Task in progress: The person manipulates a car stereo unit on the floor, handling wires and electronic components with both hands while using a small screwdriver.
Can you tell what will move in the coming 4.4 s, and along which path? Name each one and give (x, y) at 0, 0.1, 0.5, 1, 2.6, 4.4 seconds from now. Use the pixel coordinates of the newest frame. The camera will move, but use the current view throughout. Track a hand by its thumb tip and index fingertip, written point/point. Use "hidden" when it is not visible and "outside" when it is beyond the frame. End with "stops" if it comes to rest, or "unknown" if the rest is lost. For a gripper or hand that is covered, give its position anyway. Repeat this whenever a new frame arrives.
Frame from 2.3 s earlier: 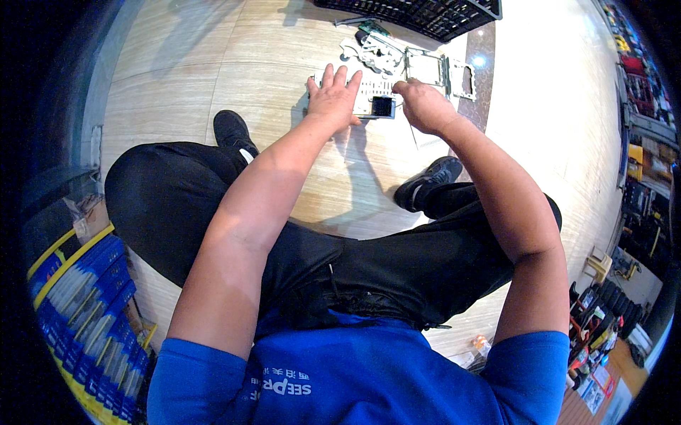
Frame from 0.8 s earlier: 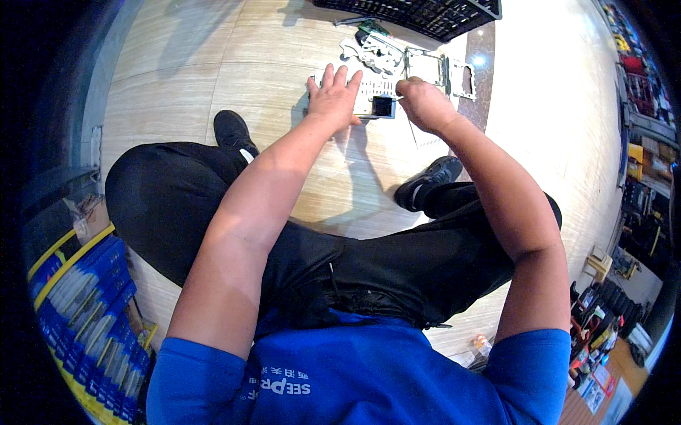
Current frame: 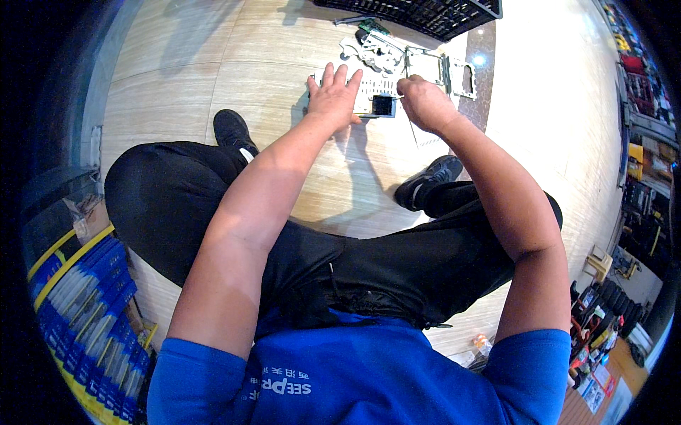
small green-handled screwdriver: (403, 96) (402, 96) (402, 95) (402, 95) (403, 94) (432, 157)

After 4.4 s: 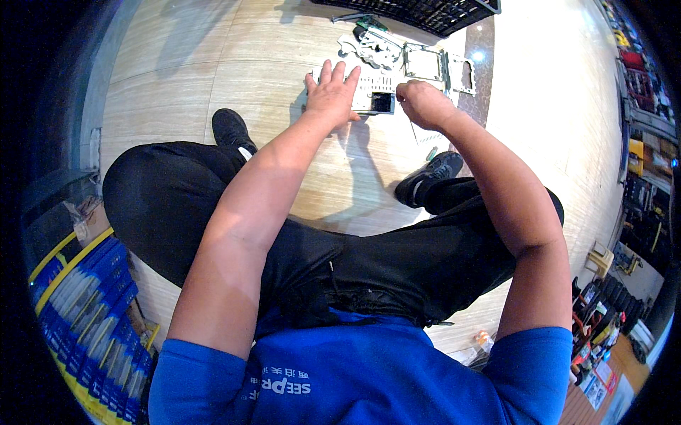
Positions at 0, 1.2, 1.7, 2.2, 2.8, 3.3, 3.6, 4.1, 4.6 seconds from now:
small green-handled screwdriver: (432, 153) (428, 150) (424, 146) (426, 146) (411, 122) (421, 72) (414, 73) (412, 95) (414, 88)
right hand: (406, 99)/(403, 101) (430, 152)/(429, 151) (426, 150)/(428, 152) (426, 149)/(427, 152) (416, 135)/(414, 134) (435, 73)/(428, 65) (405, 88)/(402, 79) (417, 99)/(413, 97) (422, 96)/(422, 93)

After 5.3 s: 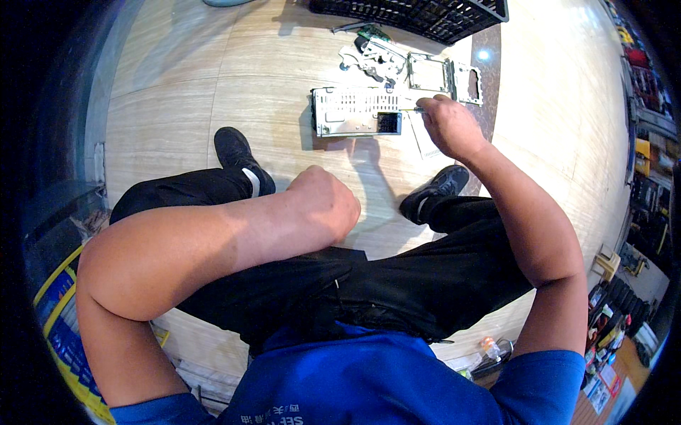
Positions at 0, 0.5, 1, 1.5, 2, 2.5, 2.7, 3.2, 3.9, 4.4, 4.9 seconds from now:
left hand: (328, 219)/(328, 218) (324, 220)/(326, 219) (323, 220)/(326, 217) (326, 218)/(327, 211) (331, 214)/(330, 208) (337, 211)/(330, 205) stops

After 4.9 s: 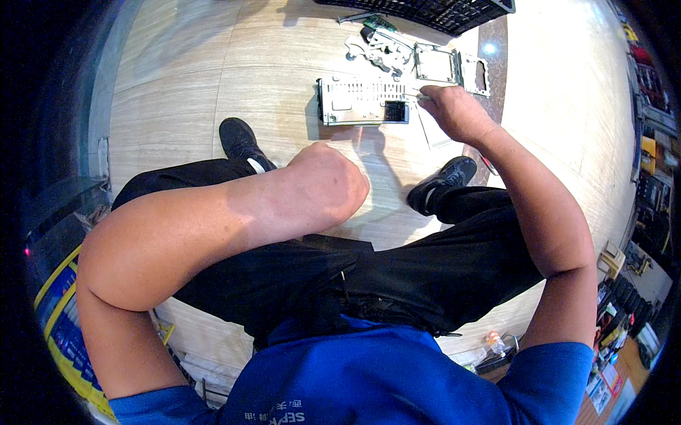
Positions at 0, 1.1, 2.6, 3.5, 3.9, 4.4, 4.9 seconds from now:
small green-handled screwdriver: (422, 97) (425, 99) (416, 114) (422, 109) (417, 114) stops
right hand: (424, 102)/(426, 97) (433, 101)/(433, 101) (424, 117)/(421, 113) (426, 111)/(428, 110) (427, 117)/(417, 116) (433, 117)/(418, 112) (426, 117)/(417, 112)

